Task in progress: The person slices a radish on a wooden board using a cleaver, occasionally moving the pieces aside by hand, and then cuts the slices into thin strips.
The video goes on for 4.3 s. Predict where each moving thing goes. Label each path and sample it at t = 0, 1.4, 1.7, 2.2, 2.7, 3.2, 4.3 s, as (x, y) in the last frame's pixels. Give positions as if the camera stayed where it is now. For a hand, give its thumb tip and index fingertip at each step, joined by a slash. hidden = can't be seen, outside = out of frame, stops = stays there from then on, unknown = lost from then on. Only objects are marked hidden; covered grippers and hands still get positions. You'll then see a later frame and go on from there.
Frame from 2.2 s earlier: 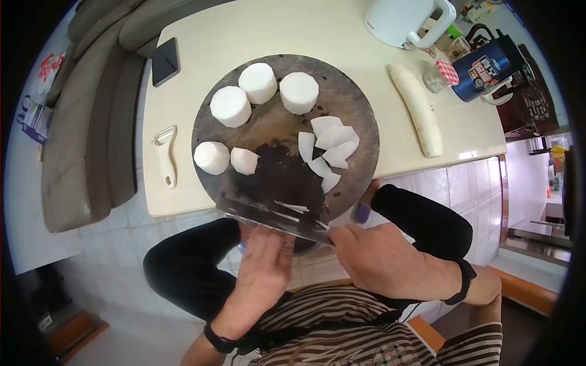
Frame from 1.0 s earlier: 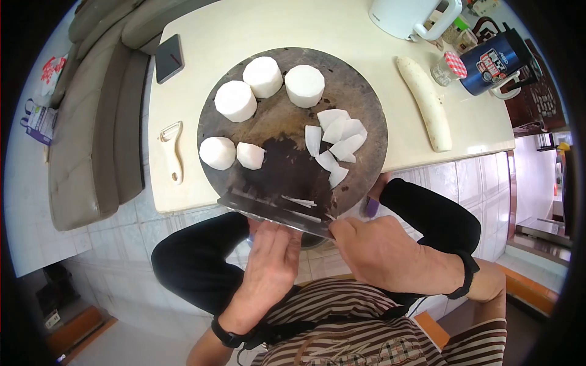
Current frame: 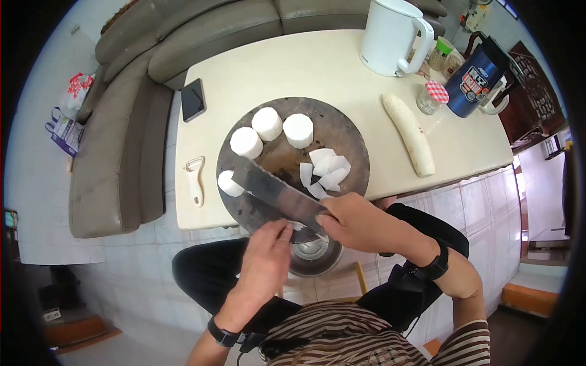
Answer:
steel cleaver with black handle: (279, 195) (329, 151) (336, 145) (352, 137) (317, 180) (297, 226) (276, 227)
small white radish slice: (325, 204) (325, 204) (325, 204) (329, 198) (299, 219) stops
left hand: (286, 247)/(288, 227) (291, 256)/(296, 236) (293, 268)/(303, 253) (317, 222)/(330, 196) (296, 234)/(306, 215) (293, 250)/(297, 238) (294, 251)/(295, 240)
right hand: (320, 222)/(329, 222) (354, 189)/(354, 208) (360, 182)/(361, 202) (374, 177)/(377, 196) (361, 218)/(369, 218) (362, 242)/(358, 230) (335, 247)/(332, 234)

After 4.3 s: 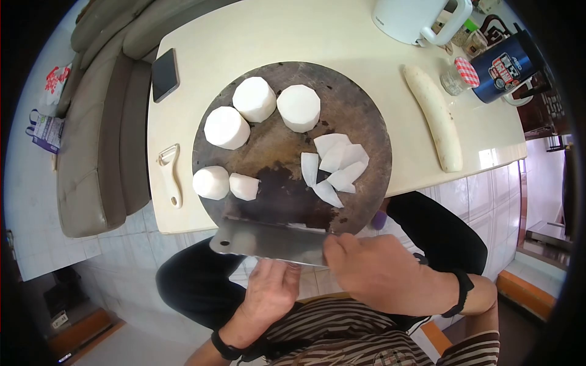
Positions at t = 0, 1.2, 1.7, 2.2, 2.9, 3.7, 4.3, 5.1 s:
steel cleaver with black handle: (273, 244) (271, 246) (271, 243) (269, 238) (269, 224) (297, 208) (337, 165) (291, 228)
small white radish slice: (297, 226) (301, 225) (301, 233) (298, 231) (302, 236) (332, 279) hidden hidden
long white radish slice: (327, 193) (327, 193) (327, 193) (327, 193) (327, 193) (327, 193) (330, 191) (292, 237)
left hand: (296, 265)/(297, 253) (294, 263)/(293, 247) (295, 263)/(293, 246) (296, 261)/(295, 246) (292, 262)/(297, 242) (303, 278)/(316, 264) (324, 223)/(340, 191) (288, 259)/(291, 245)
right hand: (348, 268)/(346, 253) (349, 269)/(346, 260) (349, 270)/(348, 260) (347, 270)/(346, 259) (338, 257)/(341, 246) (359, 244)/(371, 242) (387, 221)/(395, 216) (367, 256)/(371, 248)

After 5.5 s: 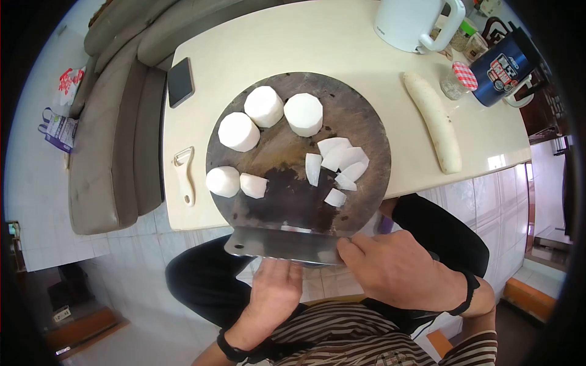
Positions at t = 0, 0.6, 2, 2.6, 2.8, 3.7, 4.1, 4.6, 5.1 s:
steel cleaver with black handle: (286, 246) (270, 232) (268, 240) (268, 239) (269, 243) (273, 250) (268, 241) (265, 249) (271, 250)
right hand: (360, 266)/(359, 255) (343, 258)/(342, 245) (343, 261)/(342, 249) (341, 261)/(337, 247) (345, 263)/(342, 251) (343, 266)/(344, 254) (340, 261)/(339, 250) (336, 263)/(332, 253) (345, 264)/(344, 253)

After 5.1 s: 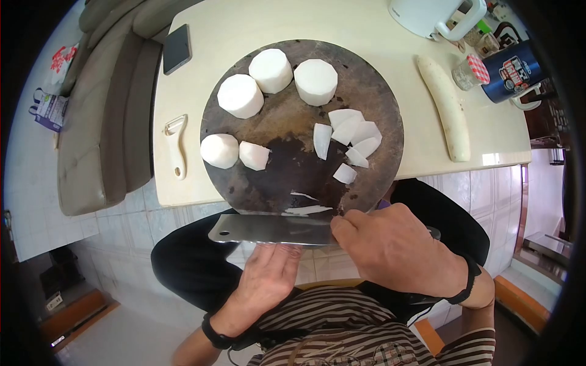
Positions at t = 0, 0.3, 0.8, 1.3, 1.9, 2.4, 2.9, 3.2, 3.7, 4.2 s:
steel cleaver with black handle: (273, 230) (265, 223) (278, 209) (281, 221) (260, 222) (270, 204) (276, 218) (273, 217) (272, 197) (298, 145)
long white radish slice: (307, 210) (308, 210) (309, 208) (307, 214) (308, 208) (307, 206) (318, 195) (318, 195) (314, 194) hidden
left hand: (295, 253)/(294, 238) (293, 256)/(295, 237) (283, 248)/(291, 228) (281, 244)/(285, 224) (285, 244)/(285, 228) (280, 248)/(291, 222) (282, 248)/(289, 224) (280, 246)/(289, 225) (280, 246)/(288, 224) (246, 189)/(279, 175)
right hand: (355, 247)/(355, 235) (344, 242)/(339, 230) (355, 236)/(354, 227) (361, 245)/(360, 234) (334, 252)/(330, 239) (343, 238)/(345, 225) (352, 248)/(351, 239) (352, 250)/(350, 240) (336, 227)/(342, 223) (353, 211)/(365, 236)

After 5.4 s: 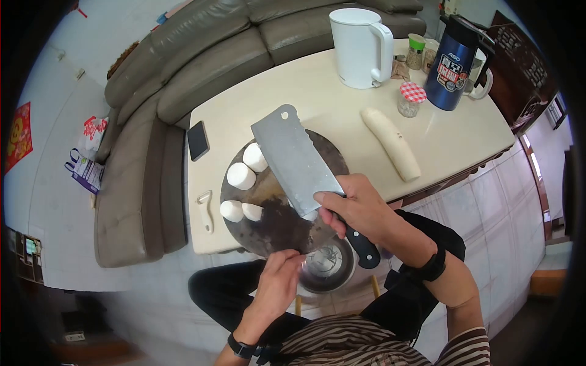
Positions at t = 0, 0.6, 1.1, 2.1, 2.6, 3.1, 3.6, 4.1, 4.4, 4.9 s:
steel cleaver with black handle: (297, 162) (304, 157) (313, 154) (279, 243) (267, 245) (264, 241) (263, 239) (261, 241) (267, 246) (266, 246)
squarish white radish slice: (310, 216) (310, 216) (310, 215) (281, 238) (284, 238) (282, 235) (282, 235) (281, 238) stops
left hand: (297, 269)/(303, 258) (298, 263)/(303, 251) (307, 229)/(311, 215) (276, 264)/(279, 253) (281, 268)/(279, 262) (281, 261)/(279, 257) (276, 264)/(277, 254) (277, 264)/(280, 256) (276, 270)/(279, 253) (279, 264)/(277, 261)
right hand: (318, 198)/(326, 214) (326, 196)/(332, 213) (339, 195)/(347, 213) (332, 255)/(328, 245) (318, 259)/(315, 248) (312, 256)/(313, 247) (315, 254)/(312, 245) (314, 257)/(311, 247) (322, 260)/(317, 251) (319, 260)/(314, 250)

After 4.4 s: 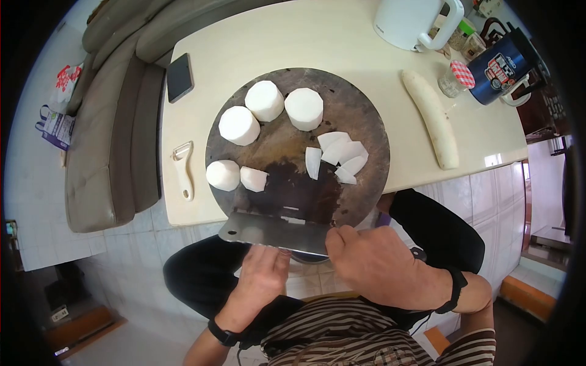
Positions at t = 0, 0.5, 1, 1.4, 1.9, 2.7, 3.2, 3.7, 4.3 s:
steel cleaver with black handle: (277, 234) (276, 234) (272, 227) (265, 231) (266, 235) (275, 228) (268, 233) (298, 188) (309, 200)
squarish white radish slice: (294, 221) (292, 222) (292, 221) (287, 224) (289, 227) (299, 223) (299, 225) (320, 226) (318, 245)
left hand: (279, 257)/(288, 239) (286, 252)/(284, 249) (283, 248)/(288, 235) (288, 249)/(286, 239) (283, 249)/(286, 241) (288, 250)/(289, 237) (289, 250)/(288, 238) (289, 233)/(301, 210) (279, 237)/(284, 213)
right hand: (352, 259)/(348, 247) (347, 259)/(344, 246) (345, 254)/(344, 243) (338, 257)/(334, 245) (335, 260)/(335, 248) (343, 251)/(345, 244) (334, 252)/(339, 248) (362, 221)/(372, 221) (371, 236)/(375, 231)

